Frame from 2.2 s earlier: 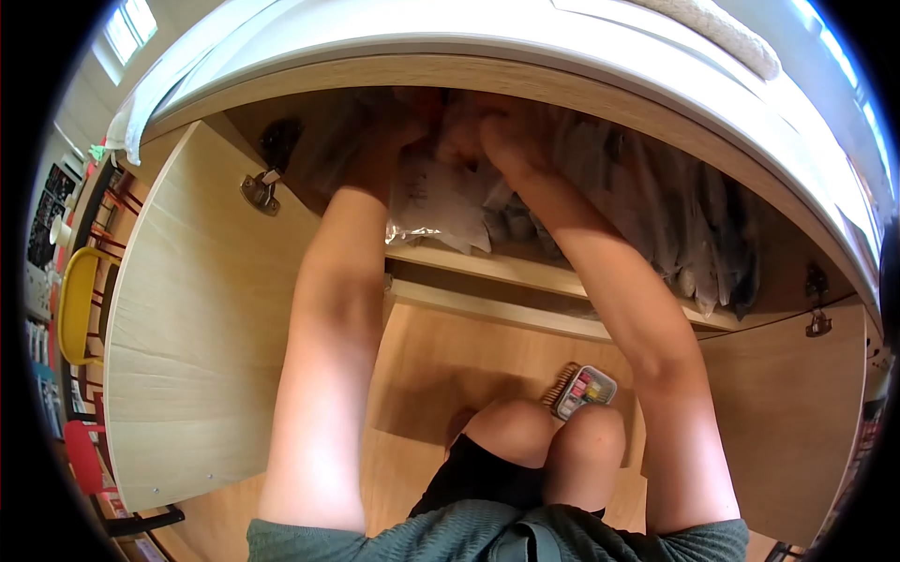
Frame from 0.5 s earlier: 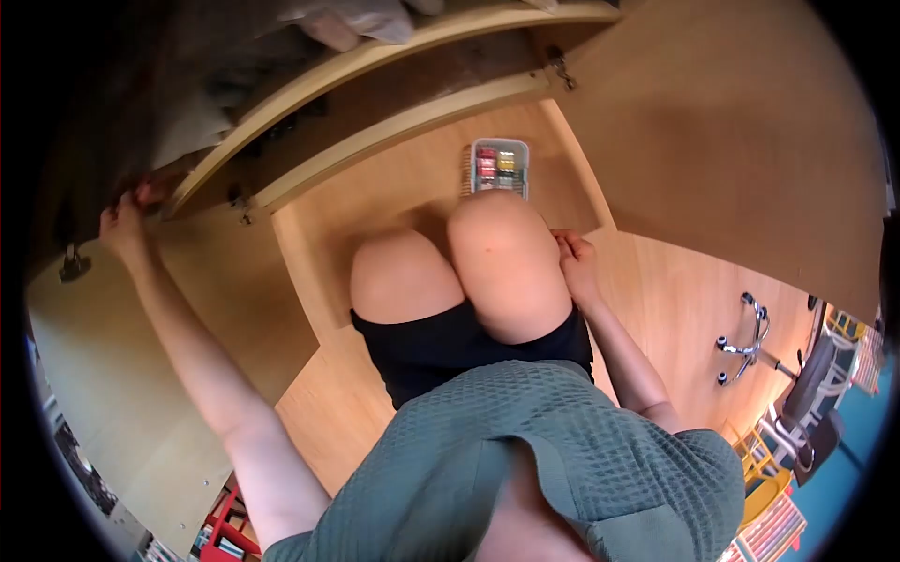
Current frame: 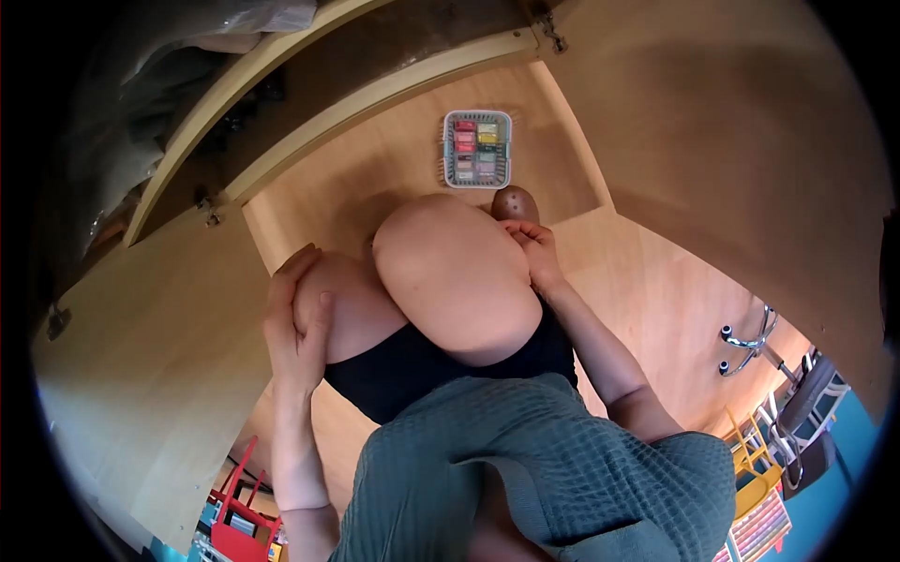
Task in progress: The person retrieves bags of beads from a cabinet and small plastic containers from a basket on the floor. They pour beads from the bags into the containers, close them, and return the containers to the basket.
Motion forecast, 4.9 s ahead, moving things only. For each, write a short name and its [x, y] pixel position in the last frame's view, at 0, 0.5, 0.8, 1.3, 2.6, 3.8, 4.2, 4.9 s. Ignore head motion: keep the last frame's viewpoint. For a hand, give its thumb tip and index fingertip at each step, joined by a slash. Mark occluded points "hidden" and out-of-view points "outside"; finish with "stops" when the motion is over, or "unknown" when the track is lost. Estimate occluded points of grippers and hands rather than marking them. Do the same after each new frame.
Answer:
left hand: [328, 291]/[314, 254] [325, 276]/[320, 247] [324, 282]/[319, 253] [316, 285]/[314, 257] [313, 285]/[311, 257] stops
right hand: [510, 229]/[498, 230] [498, 228]/[487, 226] [498, 204]/[493, 186] [476, 155]/[467, 126] [489, 139]/[484, 137] [476, 158]/[470, 155] [470, 150]/[469, 147] [488, 149]/[488, 147]

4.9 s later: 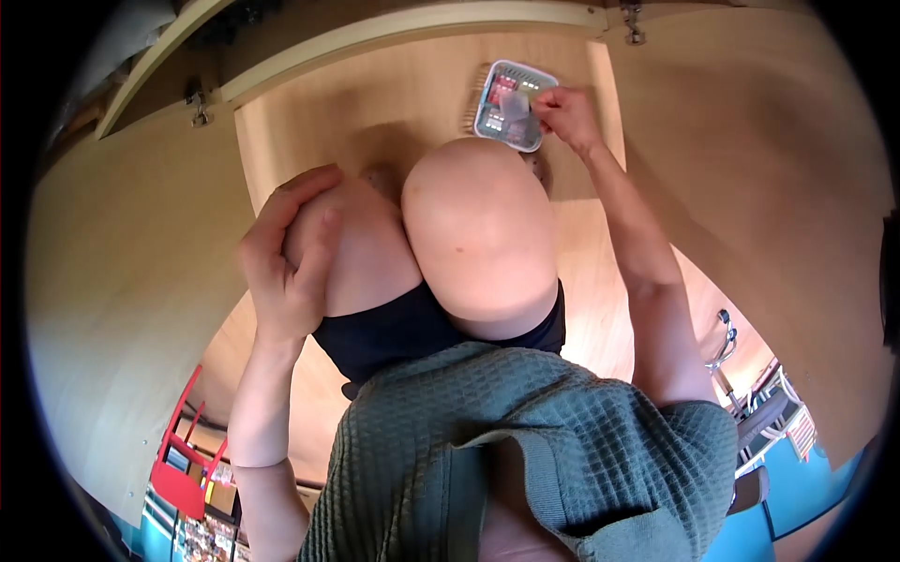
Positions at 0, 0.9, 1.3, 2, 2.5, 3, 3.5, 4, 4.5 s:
small clear plastic container labeled G8: [515, 105] [517, 107] [535, 105] hidden outside hidden outside outside [227, 4]
left hand: [333, 214]/[330, 179] [336, 217]/[338, 185] [335, 209]/[334, 183] [387, 183]/[384, 161] [405, 153]/[402, 135] [416, 134]/[411, 119] [417, 133]/[408, 119] [392, 119]/[384, 91] [233, 29]/[181, 5]
right hand: [533, 110]/[534, 108] [516, 105]/[520, 92] [557, 88]/[548, 75] unknown

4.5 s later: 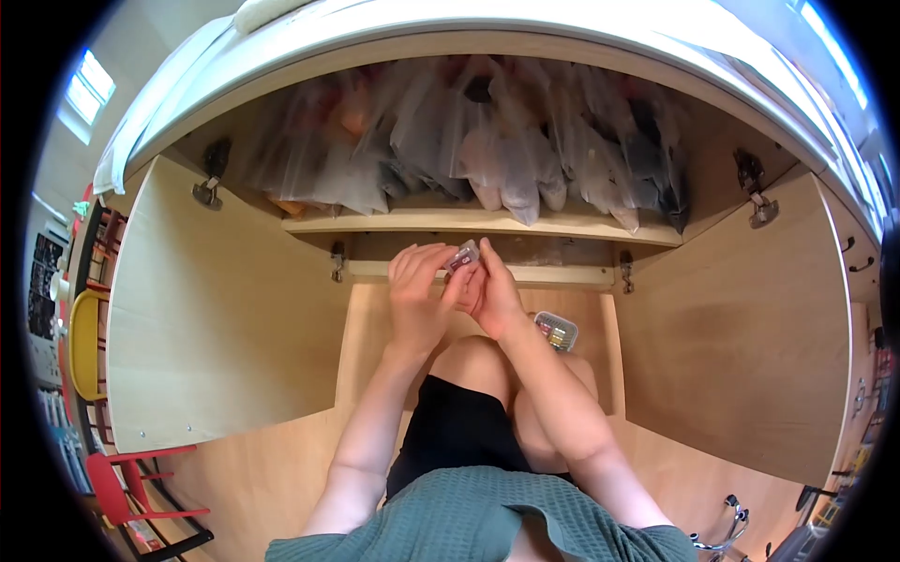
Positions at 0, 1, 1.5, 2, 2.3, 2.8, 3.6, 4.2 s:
small clear plastic container labeled G8: [463, 257] [475, 252] [477, 252] [579, 312] [593, 384] [576, 407] [537, 418] [535, 423]
zip bag of brown beads labeled G8: hidden hidden hidden [456, 362] [489, 404] stops
left hand: [463, 270]/[455, 248] [488, 54]/[476, 39] [354, 33]/[369, 23] [393, 307]/[411, 314] [467, 371]/[471, 373] [469, 381]/[471, 381] [474, 389]/[468, 390] [472, 382]/[463, 391]
right hand: [483, 238]/[454, 257] [497, 234]/[456, 248] [504, 232]/[462, 243] [592, 324]/[585, 285] [593, 402]/[599, 363] [567, 426]/[580, 387] [529, 428]/[546, 405] [529, 432]/[541, 407]

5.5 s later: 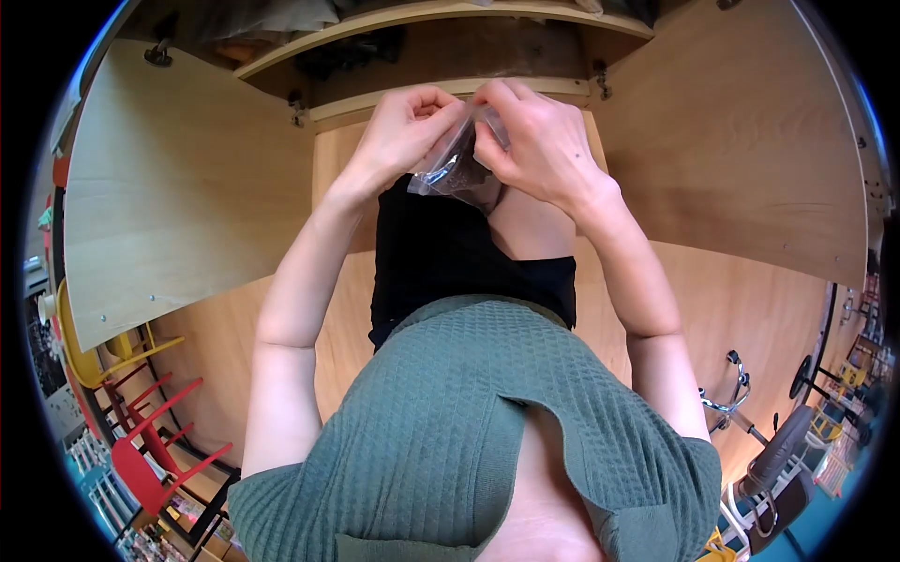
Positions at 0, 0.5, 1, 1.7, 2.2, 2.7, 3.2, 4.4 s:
small clear plastic container labeled G8: [494, 138] [500, 150] [535, 173] [498, 151] [459, 152] [451, 142] [449, 142] [463, 155]
zip bag of brown beads labeled G8: [458, 162] [462, 164] [473, 149] [466, 167] [443, 179] [451, 170] [456, 172] [438, 170]
left hand: [461, 102]/[461, 116] [470, 94]/[461, 95] [461, 93]/[449, 84] [448, 145]/[466, 135] [472, 178]/[447, 140] [468, 162]/[446, 124] [468, 164]/[442, 117] [463, 186]/[419, 111]
right hand: [485, 125]/[492, 108] [506, 140]/[499, 125] [539, 184]/[530, 171] [499, 184]/[498, 110] [468, 173]/[459, 132] [446, 152]/[459, 127] [461, 136]/[473, 121] [473, 158]/[476, 150]

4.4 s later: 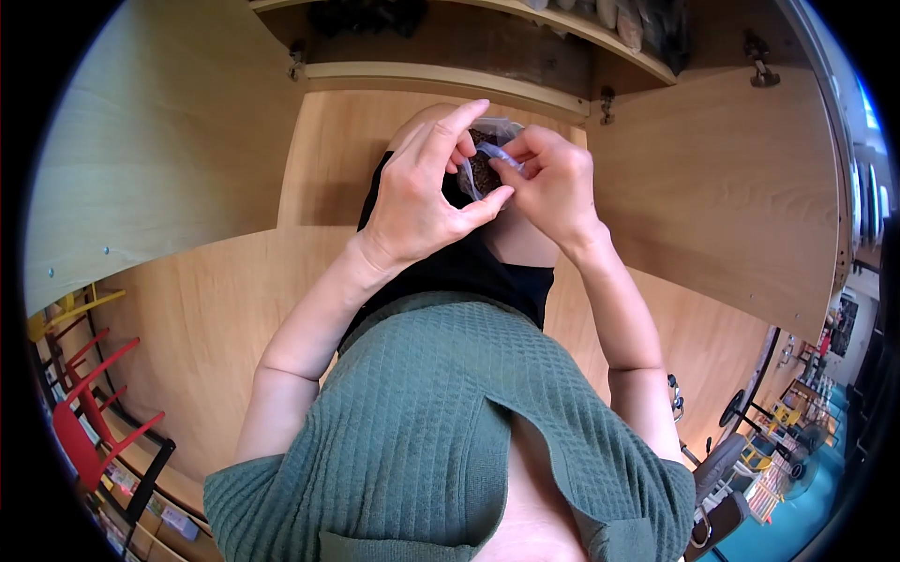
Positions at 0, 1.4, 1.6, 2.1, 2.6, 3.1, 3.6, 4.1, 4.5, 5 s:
small clear plastic container labeled G8: [496, 156] [496, 139] [498, 141] [545, 132] [597, 132] [538, 156] [508, 155] stops
zip bag of brown beads labeled G8: [484, 169] [486, 169] [491, 178] [505, 158] [504, 157] [500, 156] stops
left hand: [500, 190]/[487, 102] [505, 167]/[479, 120] [507, 162]/[495, 117] [517, 175]/[506, 122] [488, 202]/[484, 185] [482, 211]/[495, 199] [492, 205]/[506, 191] [493, 201]/[505, 190] [491, 205]/[503, 192] [494, 221]/[503, 202]
right hand: [505, 161]/[513, 155] [513, 159]/[510, 117] [508, 158]/[510, 125] [543, 152]/[556, 124] [594, 146]/[603, 135] [539, 163]/[542, 155] [511, 160]/[508, 153] [515, 161]/[515, 152] [512, 160]/[509, 150] [532, 158]/[533, 151]

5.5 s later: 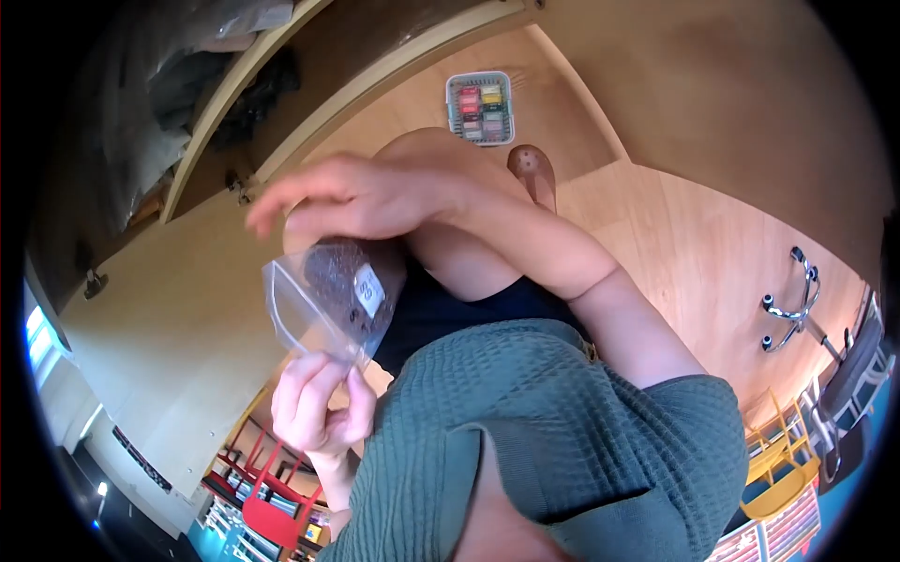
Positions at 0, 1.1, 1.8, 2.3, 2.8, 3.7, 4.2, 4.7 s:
zip bag of brown beads labeled G8: [342, 292] [331, 312] [327, 314] [328, 320] [323, 322] [327, 319] stops
left hand: [348, 368]/[341, 365] [272, 359]/[260, 357] [270, 358]/[262, 360] [284, 348]/[274, 352] [283, 332]/[275, 340] [292, 323]/[278, 324] [296, 321]/[283, 320] [296, 316]/[286, 320]
right hand: [293, 219]/[267, 224] [314, 289]/[313, 281] [315, 288]/[318, 284] [316, 274]/[310, 274] [310, 275]/[304, 271] [313, 276]/[304, 265] [352, 357]/[301, 331] [339, 358]/[317, 337]

